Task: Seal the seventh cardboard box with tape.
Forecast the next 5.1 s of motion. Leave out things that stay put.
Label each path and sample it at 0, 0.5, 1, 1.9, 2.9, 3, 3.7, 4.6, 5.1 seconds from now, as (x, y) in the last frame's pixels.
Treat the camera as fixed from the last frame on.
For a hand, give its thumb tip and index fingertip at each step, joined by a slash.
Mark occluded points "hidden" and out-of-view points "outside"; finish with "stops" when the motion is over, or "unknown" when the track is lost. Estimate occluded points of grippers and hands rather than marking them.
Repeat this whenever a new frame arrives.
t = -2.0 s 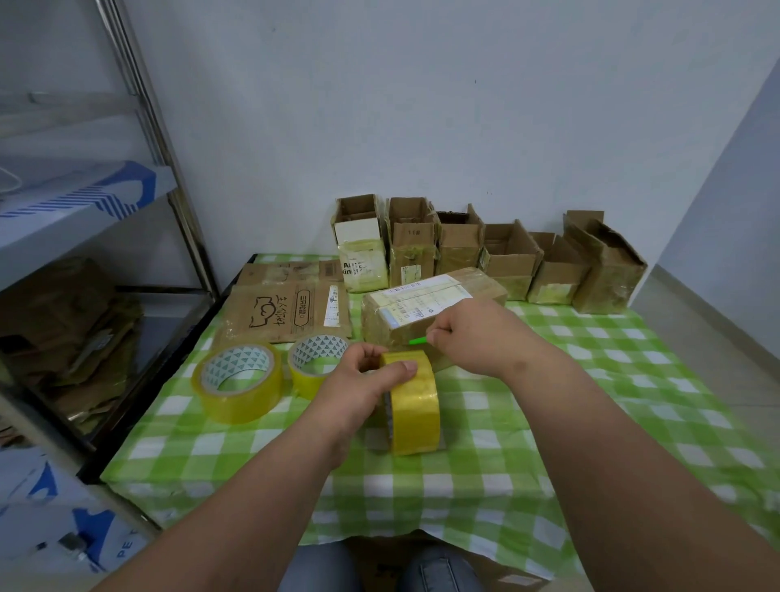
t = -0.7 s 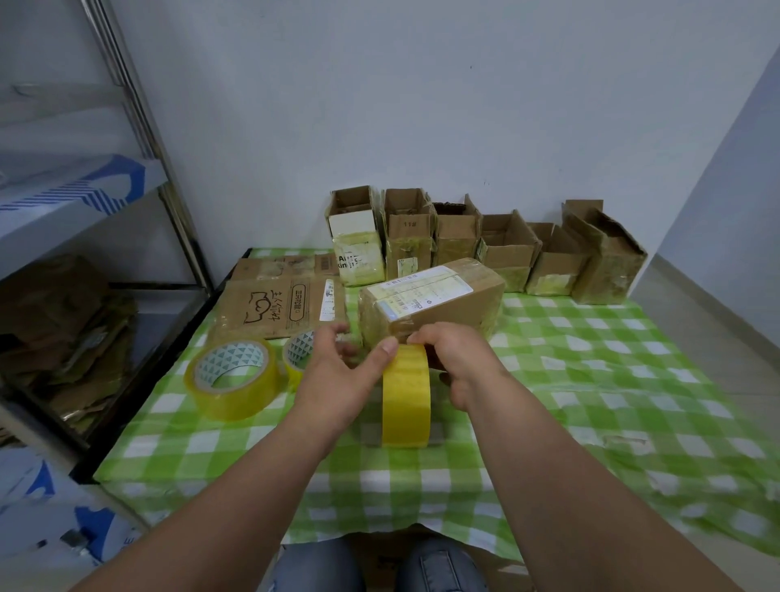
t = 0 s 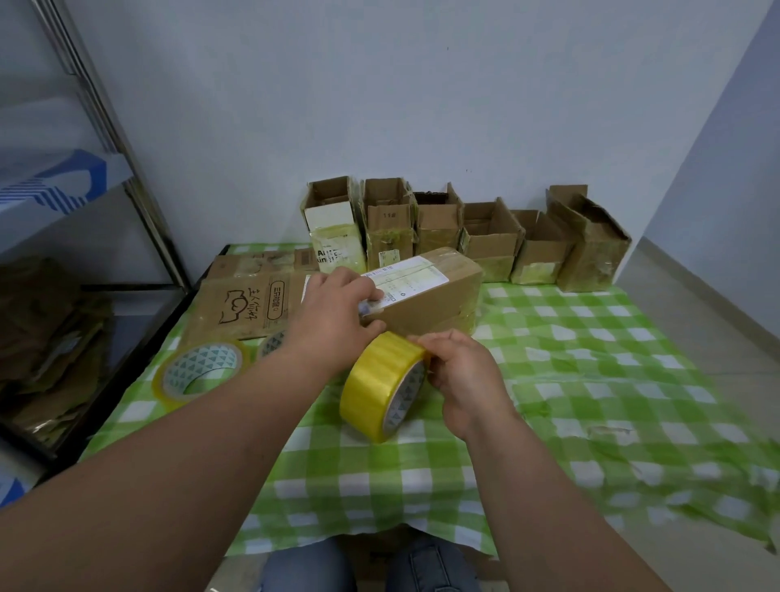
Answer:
yellow packing tape roll: (383, 386) (385, 386) (382, 388) (428, 394) (400, 375) (393, 371) (433, 373) (535, 345) (505, 331)
closed cardboard box with white label: (417, 297) (413, 296) (412, 297) (399, 321) (406, 318) (406, 318) (406, 318) (403, 318) (409, 312)
left hand: (383, 322)/(379, 293) (356, 328)/(379, 287) (378, 321)/(378, 291) (351, 299)/(367, 275) (370, 306)/(375, 321) (364, 300)/(369, 313) (400, 297)/(405, 310) (367, 288)/(351, 272) (342, 273)/(355, 263)
right hand: (417, 344)/(419, 344) (414, 340)/(414, 336) (409, 336)/(411, 334) (435, 334)/(436, 336) (391, 369)/(403, 343) (388, 375)/(389, 386) (419, 348)/(416, 309) (551, 286)/(546, 296) (508, 279)/(512, 290)

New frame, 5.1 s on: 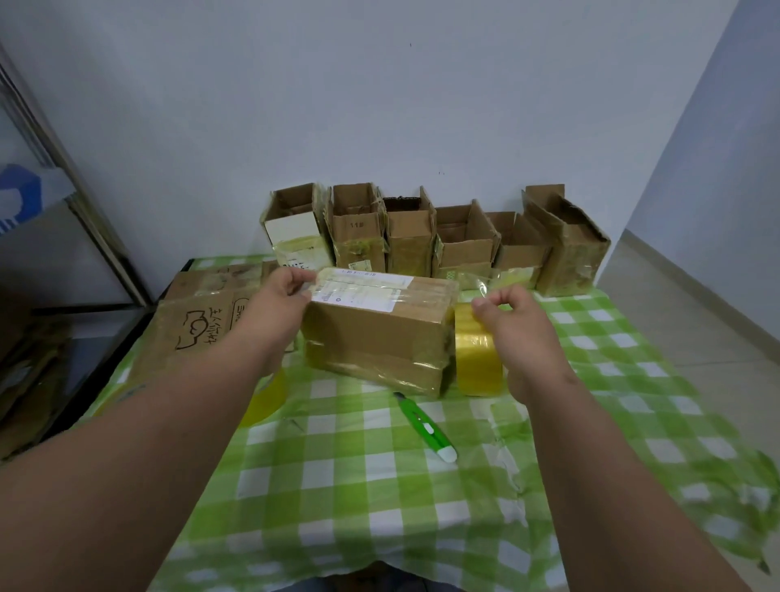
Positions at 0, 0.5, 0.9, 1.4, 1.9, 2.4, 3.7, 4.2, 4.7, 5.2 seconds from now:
yellow packing tape roll: (479, 350) (467, 373) (465, 379) (452, 374) (438, 441) (408, 450) (466, 386) (465, 390) (447, 393) (443, 395)
closed cardboard box with white label: (378, 331) (362, 330) (361, 331) (358, 339) stops
left hand: (303, 292)/(318, 280) (425, 327)/(384, 290) (365, 343)/(394, 304) (332, 352)/(347, 328) (398, 311)/(378, 324) (340, 334)/(334, 351) (278, 324)/(274, 334) (280, 341)/(274, 333) (305, 365)/(295, 370) (307, 365)/(302, 374)
right hand: (480, 293)/(484, 305) (455, 314)/(464, 325) (456, 318)/(465, 332) (452, 300)/(450, 326) (404, 345)/(416, 375) (367, 461)/(365, 359) (437, 331)/(445, 351) (430, 333)/(459, 355) (410, 338)/(413, 347) (416, 331)/(405, 353)

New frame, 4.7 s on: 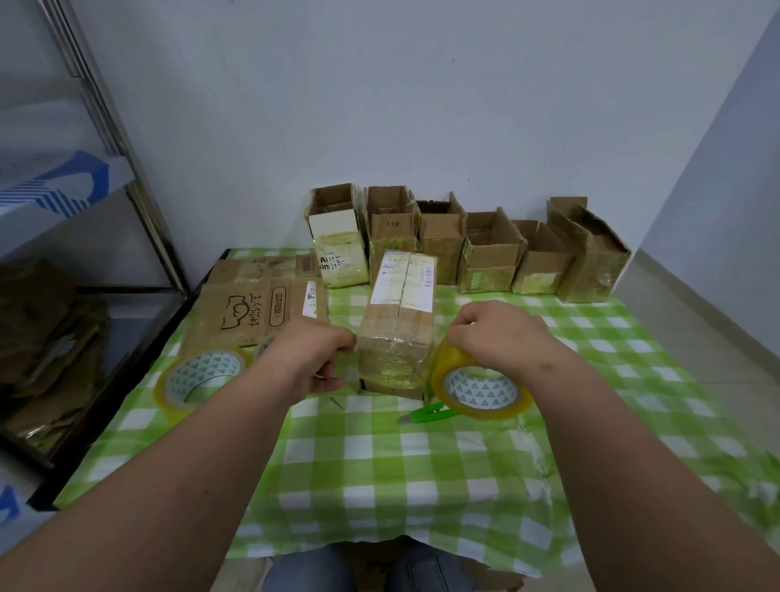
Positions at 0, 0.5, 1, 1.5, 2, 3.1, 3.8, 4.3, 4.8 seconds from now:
yellow packing tape roll: (481, 378) (477, 380) (470, 381) (475, 379) (476, 379) (469, 383) (469, 384) (464, 386) (473, 386)
left hand: (348, 347)/(341, 350) (351, 347)/(348, 354) (343, 338)/(349, 326) (352, 351)/(372, 319) (365, 345)/(372, 319) (371, 340)/(371, 318) (388, 343)/(395, 299) (385, 342)/(398, 302) (374, 341)/(397, 302)
right hand: (449, 327)/(450, 335) (455, 320)/(442, 341) (426, 323)/(437, 350) (435, 334)/(437, 348) (424, 345)/(439, 343) (405, 340)/(444, 345) (411, 342)/(446, 346) (399, 314)/(439, 343) (411, 338)/(445, 349)

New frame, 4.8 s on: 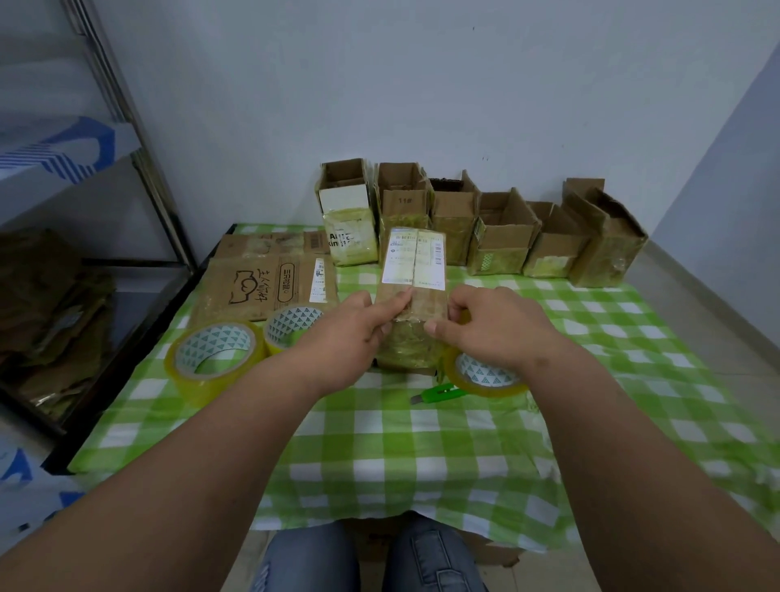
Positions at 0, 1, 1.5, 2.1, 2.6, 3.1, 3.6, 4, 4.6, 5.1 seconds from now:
yellow packing tape roll: (486, 364) (480, 347) (413, 372) (392, 386) stops
closed cardboard box with white label: (412, 299) (427, 299) (438, 295) (439, 304) (433, 305) (409, 296) stops
green utility knife: (440, 394) (440, 394) (440, 394) (440, 394) (440, 394) (448, 388) (457, 382) (438, 310) (388, 318) (381, 316)
left hand: (386, 317)/(411, 279) (363, 295)/(396, 270) (389, 309)/(363, 262) (378, 303)/(365, 268) (371, 292)/(355, 249) (376, 317)/(352, 328) (378, 335)/(373, 342) (376, 329)/(373, 337) stops
right hand: (425, 314)/(459, 327) (451, 334)/(483, 307) (397, 369)/(408, 322) (400, 384)/(390, 361) (395, 379)/(385, 363) (419, 377)/(410, 365) (466, 380)/(460, 370) (439, 308)/(426, 301) (399, 305)/(381, 299) (394, 306)/(378, 301)

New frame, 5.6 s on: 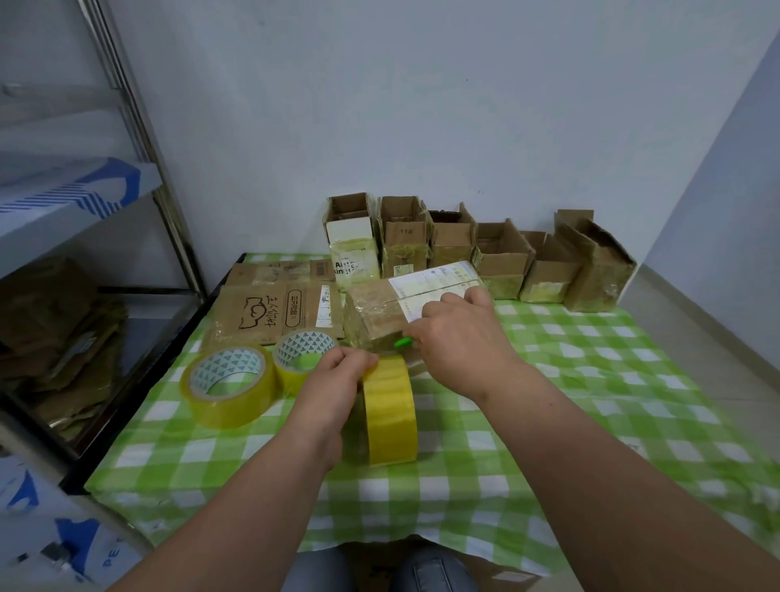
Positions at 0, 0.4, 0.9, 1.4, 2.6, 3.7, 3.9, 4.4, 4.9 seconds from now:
closed cardboard box with white label: (408, 310) (408, 310) (408, 310) (428, 316) stops
green utility knife: (405, 342) (444, 384) (471, 373) stops
left hand: (377, 353)/(375, 361) (375, 358)/(377, 357) (380, 360)/(381, 357) (386, 319)/(394, 294) (394, 333)/(396, 302) (419, 367)/(408, 331) (415, 369)/(403, 333) (404, 369)/(415, 345) (403, 360)/(418, 345)
right hand: (421, 334)/(405, 334) (456, 379)/(446, 374) (386, 352)/(388, 361) (394, 356)/(396, 354) (417, 358)/(420, 358) (420, 348)/(416, 359) (418, 344)/(412, 355) (408, 340)/(416, 324) (409, 342)/(412, 344)

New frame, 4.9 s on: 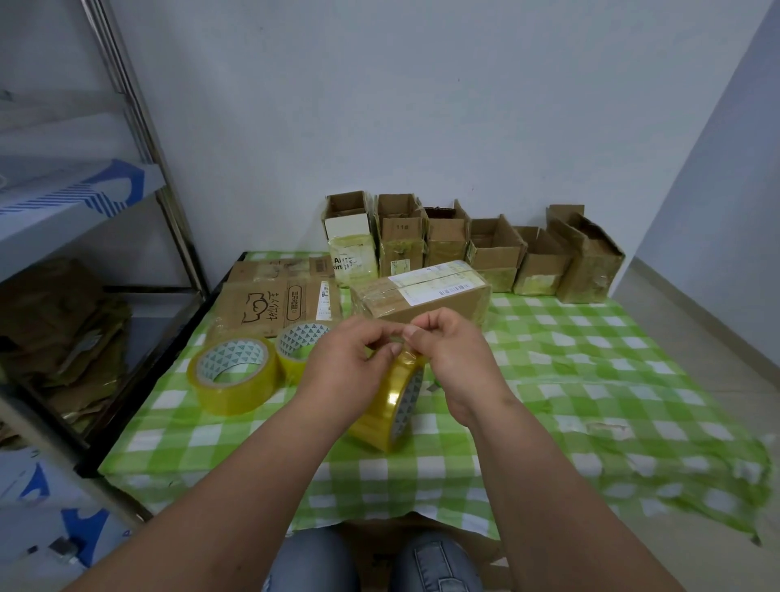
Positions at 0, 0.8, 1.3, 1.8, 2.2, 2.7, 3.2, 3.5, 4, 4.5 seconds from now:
yellow packing tape roll: (390, 400) (395, 385) (386, 415) stops
closed cardboard box with white label: (420, 302) (420, 302) (420, 302) (422, 306) (427, 311) (423, 310) (423, 310) (421, 311) (432, 303) (451, 289)
left hand: (399, 345)/(413, 331) (374, 320)/(376, 332) (352, 352)/(358, 351) (389, 290)/(356, 283) (372, 286)/(374, 290) (372, 279)/(361, 274) (370, 269)/(359, 255) (371, 267)/(371, 270) (368, 260)/(371, 285) (377, 314)/(393, 281)
right hand: (405, 328)/(407, 330) (416, 340)/(410, 318) (395, 376)/(403, 382) (470, 302)/(503, 286) (484, 277)/(484, 277) (480, 284)/(482, 265) (472, 279)/(481, 252) (470, 278)/(471, 258) (479, 289)/(481, 278) (499, 323)/(517, 280)

